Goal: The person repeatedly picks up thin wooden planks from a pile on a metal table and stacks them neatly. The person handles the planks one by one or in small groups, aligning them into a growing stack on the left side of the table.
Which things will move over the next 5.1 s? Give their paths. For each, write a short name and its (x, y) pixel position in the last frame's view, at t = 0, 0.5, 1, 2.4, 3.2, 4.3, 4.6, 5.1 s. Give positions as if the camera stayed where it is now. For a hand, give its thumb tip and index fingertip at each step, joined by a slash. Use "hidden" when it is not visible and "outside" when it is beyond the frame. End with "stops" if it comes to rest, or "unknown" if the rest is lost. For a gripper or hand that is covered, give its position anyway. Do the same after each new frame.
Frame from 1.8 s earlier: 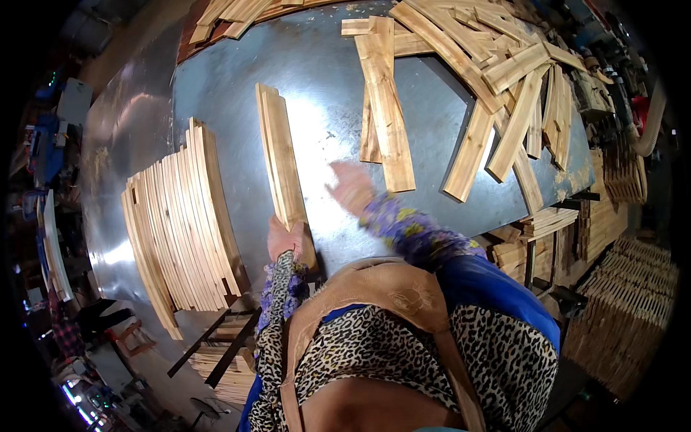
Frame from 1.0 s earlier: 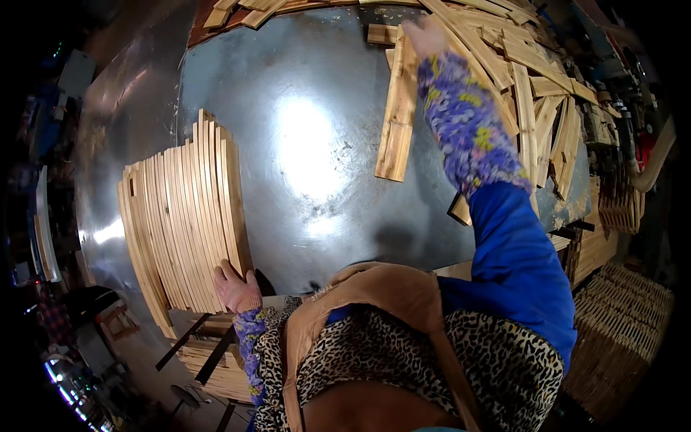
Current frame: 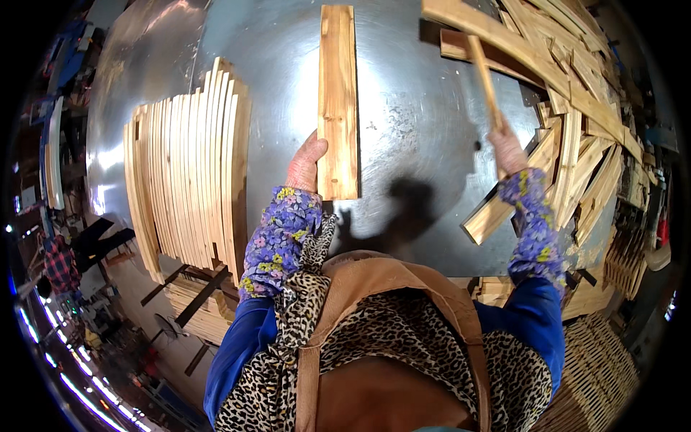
knotty wooden plank: (338, 103) (279, 122) (361, 122) (352, 173) (308, 143) (233, 170) (233, 170) hidden
thin wooden plank: (487, 89) (364, 125) (363, 127) hidden hidden hidden hidden hidden
long wooden plank: (513, 49) (513, 49) (513, 49) (513, 49) (513, 49) (513, 49) (513, 49) (372, 0)
pale wooden plank: hidden hidden hidden (460, 75) (328, 138) (241, 173) (241, 173) hidden
knotty wooden plank: hidden hidden hidden (437, 82) (437, 82) (379, 88) (344, 94) (252, 145)
thin wooden plank: hidden hidden hidden hidden hidden outside (493, 81) (493, 81)
left hand: (325, 141)/(338, 126) (281, 162)/(287, 146) (334, 126)/(335, 92) (285, 212)/(283, 178) (312, 156)/(340, 158) (341, 160)/(325, 130) (351, 163)/(338, 147) (245, 223)/(219, 213)
right hand: (486, 133)/(497, 113) (387, 167)/(381, 152) (383, 166)/(376, 145) (479, 103)/(477, 107) (334, 202)/(328, 185) (460, 48)/(482, 40) (349, 186)/(346, 160) (415, 26)/(414, 9)

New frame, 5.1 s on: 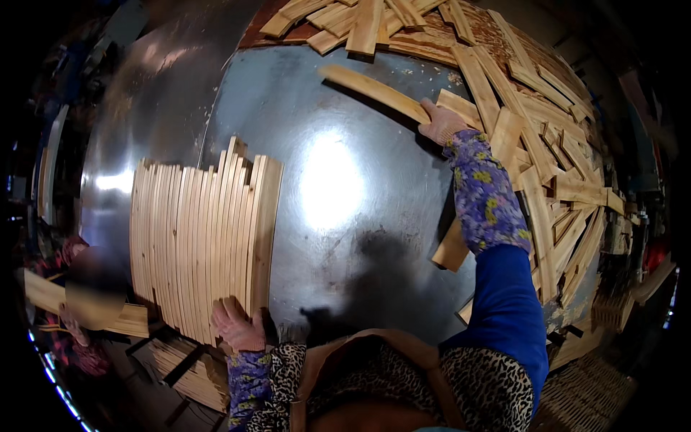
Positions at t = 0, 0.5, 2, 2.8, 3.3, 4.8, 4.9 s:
long wooden plank: (389, 97) (271, 253) hidden hidden hidden hidden hidden
knotty wooden plank: (262, 235) (253, 255) hidden hidden hidden hidden hidden
thin wooden plank: (491, 173) (441, 183) (418, 152) (277, 260) (277, 260) hidden hidden
thin wooden plank: hidden (331, 205) (254, 225) (254, 225) hidden hidden hidden
pale wooden plank: hidden hidden (488, 213) (488, 213) (381, 237) (421, 247) (408, 250)
orange-tinted wooden plank: hidden hidden hidden (488, 210) (475, 205) (425, 135) (410, 137)
left hand: (252, 309)/(228, 299) (314, 295)/(304, 284) (408, 190)/(405, 175) (339, 304)/(331, 286) (363, 266)/(356, 263) (422, 265)/(414, 256) (395, 253)/(387, 247)
right hand: (425, 126)/(425, 106) (396, 225)/(428, 205) (402, 216)/(402, 186) (452, 241)/(471, 228) (469, 214)/(459, 217) (453, 188)/(457, 165) (437, 172)/(453, 144)

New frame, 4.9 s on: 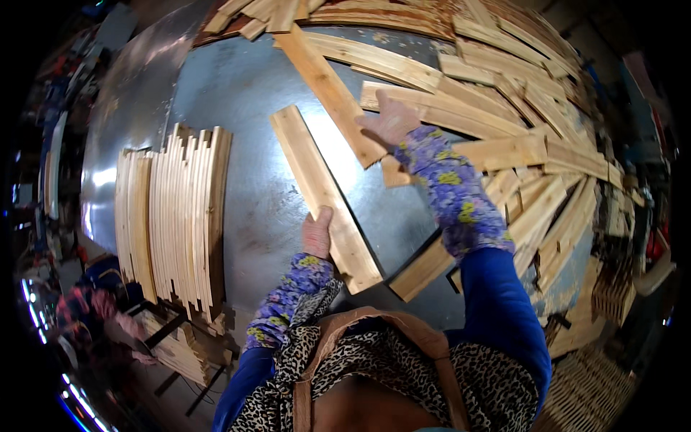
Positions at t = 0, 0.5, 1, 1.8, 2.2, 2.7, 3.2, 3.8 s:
pale wooden plank: (325, 198) (272, 169) (265, 181) (304, 213) (285, 200) (280, 207) (277, 217) (272, 214)
orange-tinted wooden plank: (329, 97) (285, 139) (283, 172) (312, 188) (295, 179) (299, 192) (297, 202) hidden
brownish wooden plank: (475, 157) (475, 157) (475, 157) (400, 167) (379, 154) (318, 192) (313, 207) hidden
long pale wooden plank: (373, 60) (373, 60) (344, 85) (373, 139) (307, 184) (313, 192) (308, 202) hidden
wide wooden plank: hidden hidden hidden hidden (424, 98) (424, 98) (407, 112) (267, 205)
left hand: (327, 206)/(327, 203) (267, 185)/(292, 182) (265, 195)/(297, 193) (307, 226)/(303, 221) (310, 255)/(274, 234) (287, 226)/(311, 213) (273, 220)/(299, 205) (274, 237)/(278, 217)
right hand: (356, 126)/(380, 99) (312, 221)/(305, 198) (365, 116)/(378, 94) (402, 150)/(414, 144) (325, 184)/(341, 150) (300, 184)/(315, 160) (409, 133)/(410, 106) (408, 132)/(405, 96)

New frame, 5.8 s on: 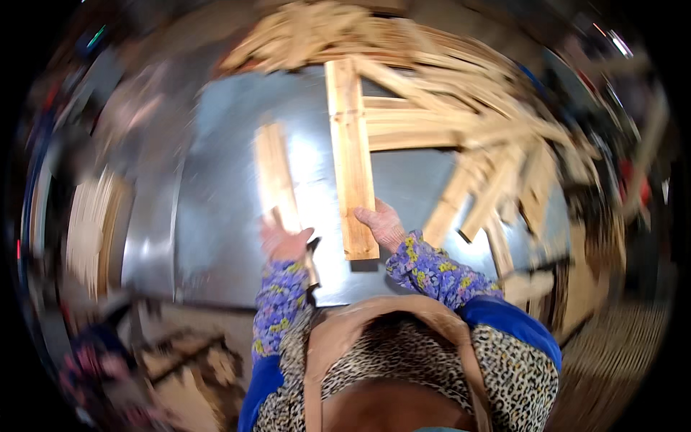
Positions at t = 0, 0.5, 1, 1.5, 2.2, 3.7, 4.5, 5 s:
pale wooden plank: (280, 192) (204, 233) stops
knotty wooden plank: (352, 157) (531, 306) (507, 293) hidden hidden hidden hidden hidden
reddish wooden plank: hidden (536, 197) (536, 197) (536, 197) (405, 184) (247, 219) hidden hidden
thin wooden plank: hidden (521, 197) (521, 197) (521, 197) (428, 166) (357, 143) (267, 227) (219, 222)
wide wooden plank: hidden hidden hidden hidden hidden hidden (332, 141) (276, 157)
left hand: (301, 226)/(267, 206) (308, 233)/(292, 203) (312, 216)/(304, 188) (375, 250)/(370, 220) (398, 214)/(396, 206) (247, 259)/(241, 262) (285, 271)/(242, 257) (227, 267)/(193, 249)
right hand: (355, 209)/(355, 202) (512, 311)/(512, 314) (488, 302)/(481, 305) (448, 303)/(451, 294) (428, 150)/(436, 130) (370, 150)/(362, 144) (364, 149)/(349, 128) (312, 167)/(315, 169)

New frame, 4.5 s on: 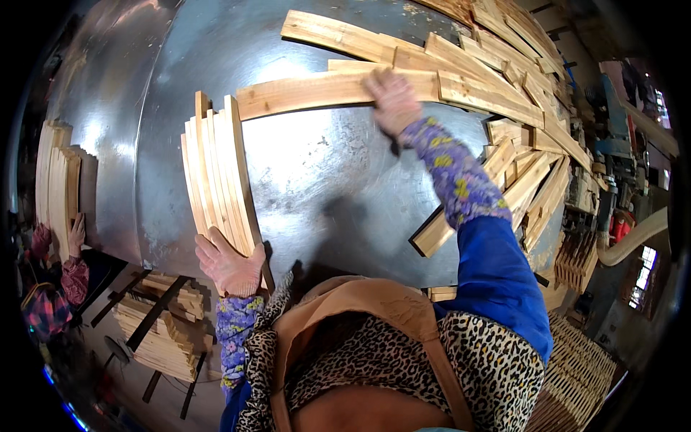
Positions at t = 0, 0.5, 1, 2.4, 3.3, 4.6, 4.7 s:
thin wooden plank: (240, 189) (183, 178) hidden hidden hidden hidden hidden
wide wooden plank: (340, 89) (259, 102) (185, 181) (187, 202) hidden hidden hidden
pair of wooden planks: hidden hidden (351, 106) (310, 161) (189, 199) stops
thin wooden plank: hidden hidden hidden (360, 184) (251, 153) (210, 177) (210, 177)
pale wooden plank: hidden hidden hidden hidden (331, 137) (223, 173) (222, 172)
pale wooden plank: hidden hidden hidden (383, 153) (383, 153) (317, 108) (308, 116)
left hand: (258, 246)/(208, 229) (192, 233)/(154, 212) (192, 232)/(151, 214) (306, 183)/(332, 177) (262, 209)/(249, 206) (233, 239)/(207, 220) (230, 235)/(205, 219)
right hand: (378, 105)/(366, 75) (306, 120)/(309, 119) (245, 220)/(250, 210) (342, 219)/(336, 205) (338, 181)/(356, 148) (322, 133)/(348, 95) (317, 142)/(336, 105)

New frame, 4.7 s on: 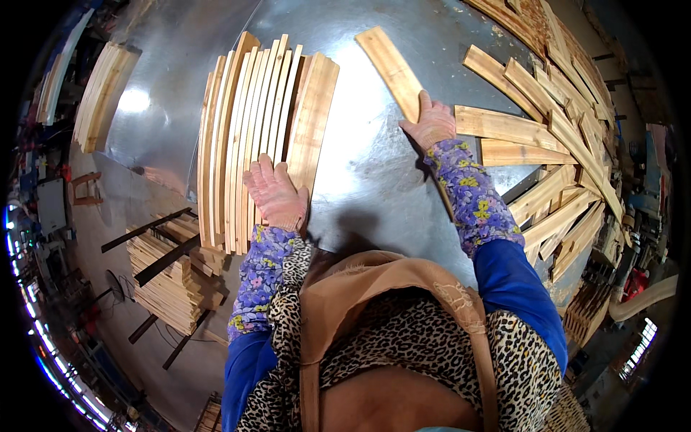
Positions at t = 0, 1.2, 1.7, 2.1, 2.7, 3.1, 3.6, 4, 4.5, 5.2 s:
pale wooden plank: (313, 124) (283, 128) hidden hidden hidden hidden hidden hidden hidden hidden
pale wooden plank: (408, 97) (294, 139) (321, 134) (321, 134) (321, 134) hidden hidden hidden hidden hidden
thin wooden plank: hidden (505, 126) (417, 63) (429, 113) (357, 105) (300, 132) (296, 119) (286, 124) hidden hidden
long wooden plank: hidden (464, 75) (464, 75) (478, 83) (417, 123) (365, 131) (303, 126) (298, 131) (298, 131) hidden
knotty wooden plank: hidden hidden hidden (493, 205) (493, 205) (493, 205) (491, 204) (493, 175) (408, 126) (312, 122)
long wooden plank: hidden hidden hidden hidden hidden (511, 114) (511, 114) (511, 114) (511, 114) (395, 53)
left hand: (301, 187)/(282, 163) (318, 200)/(293, 159) (375, 177)/(353, 149) (401, 156)/(399, 151) (350, 172)/(321, 162) (297, 224)/(297, 212) (299, 205)/(294, 192) (422, 184)/(409, 175) (346, 204)/(342, 207) (296, 212)/(278, 193)
right hand: (405, 125)/(427, 98) (296, 147)/(303, 146) (421, 81)/(426, 80) (484, 103)/(491, 73) (421, 135)/(431, 132) (355, 154)/(367, 142) (457, 183)/(481, 178) (482, 180)/(493, 167) (469, 112)/(476, 98) (390, 88)/(384, 100)

